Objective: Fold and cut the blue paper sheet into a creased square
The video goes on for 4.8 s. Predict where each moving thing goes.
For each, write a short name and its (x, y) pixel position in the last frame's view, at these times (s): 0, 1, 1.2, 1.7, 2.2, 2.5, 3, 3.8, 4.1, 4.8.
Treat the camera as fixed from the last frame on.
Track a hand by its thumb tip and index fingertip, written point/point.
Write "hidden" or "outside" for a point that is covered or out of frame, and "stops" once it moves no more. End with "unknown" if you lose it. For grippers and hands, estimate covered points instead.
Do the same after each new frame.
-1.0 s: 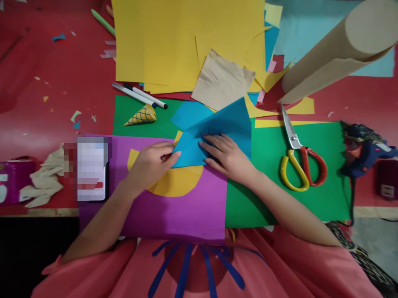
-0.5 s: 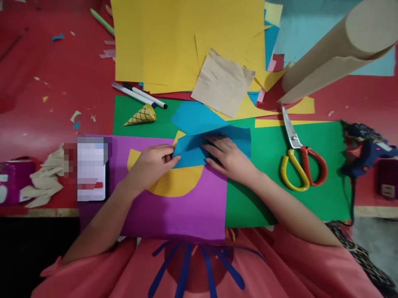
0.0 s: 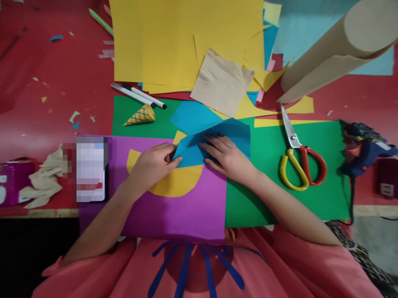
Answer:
blue paper sheet: (213, 143) (213, 146) (214, 145) (213, 145) (213, 140) (219, 139) (223, 140) (224, 142) (223, 142) (221, 142)
left hand: (179, 157)/(169, 162) (179, 156)/(172, 159) (179, 156)/(172, 158) (179, 157)/(176, 157) (179, 156)/(183, 147) (192, 162)/(205, 137) (201, 162)/(210, 135) (197, 159)/(210, 138) (205, 167)/(210, 140) (206, 167)/(210, 143)
right hand: (205, 159)/(199, 145) (207, 159)/(202, 146) (207, 158)/(203, 142) (212, 160)/(206, 152) (218, 168)/(209, 163) (219, 170)/(209, 162) (219, 169)/(210, 163) (217, 154)/(206, 144) unknown

